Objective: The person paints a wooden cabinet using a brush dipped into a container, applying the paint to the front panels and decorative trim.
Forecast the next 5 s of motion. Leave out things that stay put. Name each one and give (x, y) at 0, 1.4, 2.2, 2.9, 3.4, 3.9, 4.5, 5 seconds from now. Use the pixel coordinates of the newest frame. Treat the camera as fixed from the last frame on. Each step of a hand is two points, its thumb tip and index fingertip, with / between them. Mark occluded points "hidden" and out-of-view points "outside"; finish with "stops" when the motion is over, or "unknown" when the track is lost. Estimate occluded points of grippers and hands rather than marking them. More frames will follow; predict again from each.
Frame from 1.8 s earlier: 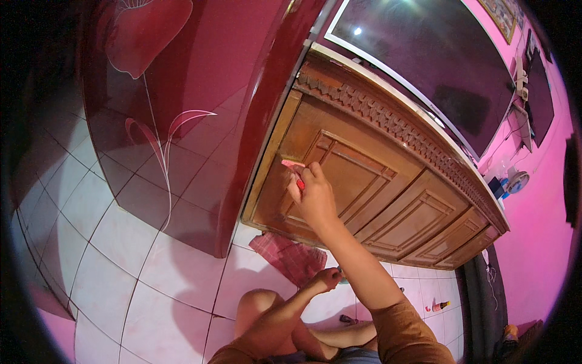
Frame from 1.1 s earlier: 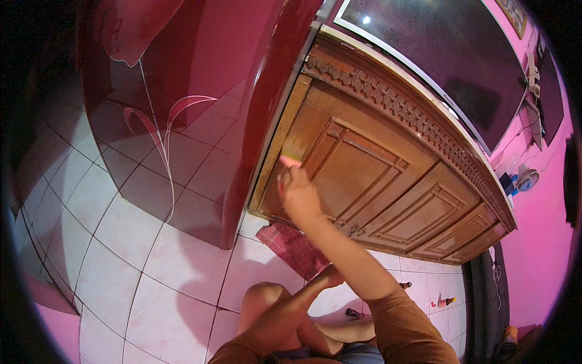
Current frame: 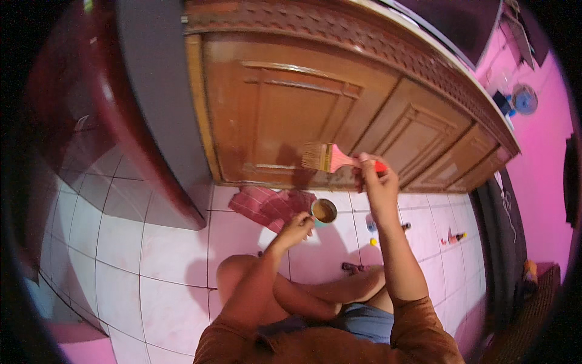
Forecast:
pink-handled paintbrush: (336, 159) (345, 221) (340, 216) (338, 214) (343, 207) (335, 197) (267, 127) (227, 56)
small cup of varnish: (323, 212) (323, 222) (326, 222) (324, 219) (319, 211) (303, 197) (293, 191) (301, 192)
left hand: (313, 220)/(313, 223) (311, 229)/(310, 235) (315, 229)/(312, 235) (312, 227)/(310, 233) (308, 220)/(308, 227) (293, 209)/(295, 215) (287, 203)/(288, 208) (296, 201)/(297, 207)
right hand: (363, 156)/(356, 159) (358, 217)/(355, 221) (348, 206)/(349, 212) (347, 203)/(347, 211) (365, 194)/(358, 202) (353, 193)/(349, 201) (298, 120)/(288, 123) (240, 66)/(245, 55)

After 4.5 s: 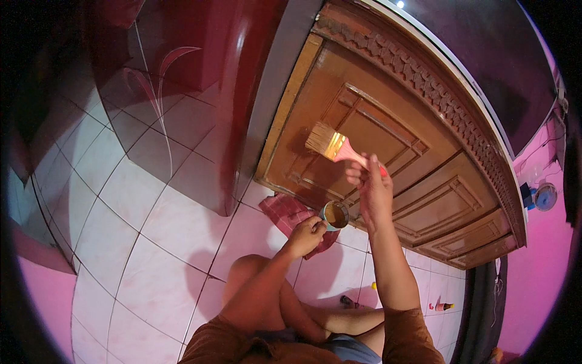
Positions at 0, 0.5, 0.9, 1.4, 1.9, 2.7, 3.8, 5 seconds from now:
pink-handled paintbrush: (344, 151) (348, 75) (299, 142) (328, 93) (280, 156) (299, 129) (316, 119) (295, 159)
small cup of varnish: (335, 216) (339, 218) (328, 231) (343, 225) (341, 245) (338, 268) (331, 271) (329, 271)
left hand: (326, 224)/(324, 230) (335, 225)/(331, 231) (336, 230)/(332, 233) (340, 229)/(336, 232) (338, 232)/(339, 227) (335, 268)/(330, 273) (328, 270)/(324, 273) (321, 232)/(309, 216)
right hand: (375, 157)/(361, 155) (357, 90)/(363, 81) (296, 163)/(300, 149) (331, 113)/(336, 102) (274, 171)/(282, 165) (294, 148)/(299, 132) (305, 142)/(313, 124) (294, 173)/(297, 165)

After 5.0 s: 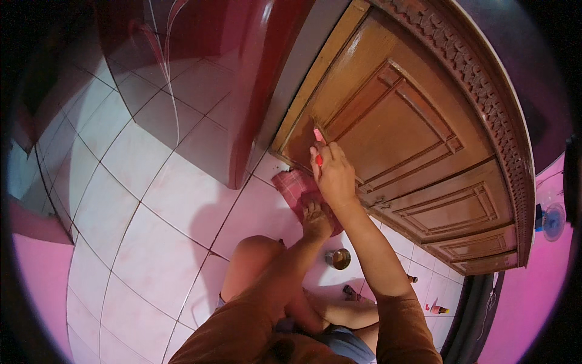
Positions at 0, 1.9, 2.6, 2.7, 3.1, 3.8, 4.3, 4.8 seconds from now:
pink-handled paintbrush: (318, 136) (315, 133) (292, 156) (292, 158) (356, 73) (302, 139) (309, 134) (303, 147)
red checked cloth: (302, 197) (292, 215) stops
left hand: (333, 217)/(322, 198) (209, 221)/(197, 212) (199, 229)/(180, 221) stops
right hand: (315, 152)/(319, 143) (320, 146)/(325, 132) (288, 168)/(292, 158) (286, 169)/(291, 160) (347, 105)/(352, 87) (305, 149)/(309, 145) (304, 155)/(310, 140) (304, 156)/(309, 147)

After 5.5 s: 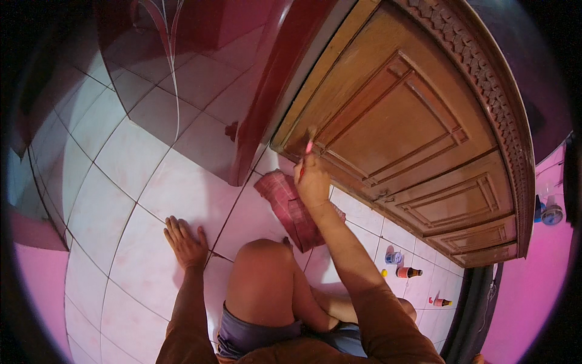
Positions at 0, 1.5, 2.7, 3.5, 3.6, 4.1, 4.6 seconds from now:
pink-handled paintbrush: (309, 147) (360, 80) (325, 116) (300, 153) (298, 153) (301, 149) (300, 148)
right hand: (303, 160)/(308, 156) (350, 106)/(356, 83) (319, 144)/(324, 120) (302, 161)/(305, 149) (298, 163)/(302, 155) (305, 153)/(311, 152) (305, 154)/(307, 150)

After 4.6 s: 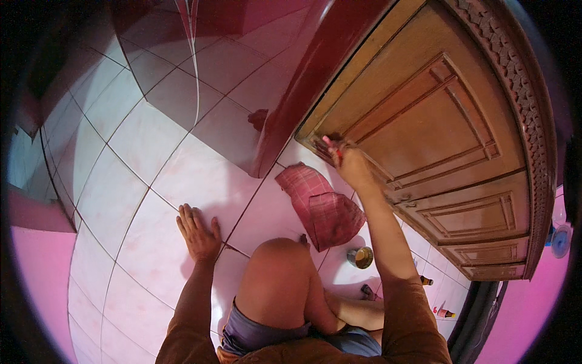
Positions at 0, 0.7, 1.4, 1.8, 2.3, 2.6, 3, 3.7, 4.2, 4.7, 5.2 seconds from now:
pink-handled paintbrush: (328, 142) (343, 126) (349, 122) (359, 103) (370, 114) (324, 157) (316, 161) (309, 156) (365, 103) (336, 131) (381, 96)
right hand: (333, 149)/(335, 145) (348, 131)/(353, 136) (352, 135)/(354, 133) (364, 113)/(368, 118) (357, 140)/(375, 114) (318, 168)/(325, 155) (313, 168)/(310, 160) (304, 156)/(302, 148) (355, 118)/(351, 116) (336, 130)/(324, 134) (362, 109)/(383, 99)

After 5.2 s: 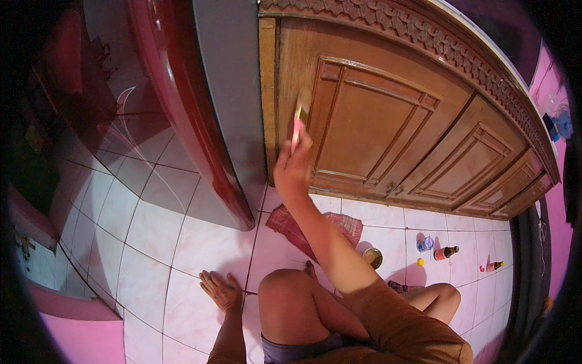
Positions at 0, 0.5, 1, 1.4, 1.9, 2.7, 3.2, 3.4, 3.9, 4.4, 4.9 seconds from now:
pink-handled paintbrush: (298, 125) (299, 175) (289, 92) (297, 142) (299, 169) (295, 186) (309, 63) (307, 81) (289, 159) (295, 164) (291, 142)
right hand: (289, 144)/(302, 125) (297, 173)/(298, 176) (281, 117)/(291, 106) (286, 162)/(298, 146) (290, 184)/(300, 165) (290, 193)/(298, 185) (310, 92)/(311, 71) (299, 114)/(305, 86) (289, 160)/(291, 156) (291, 179)/(296, 164) (294, 147)/(294, 141)

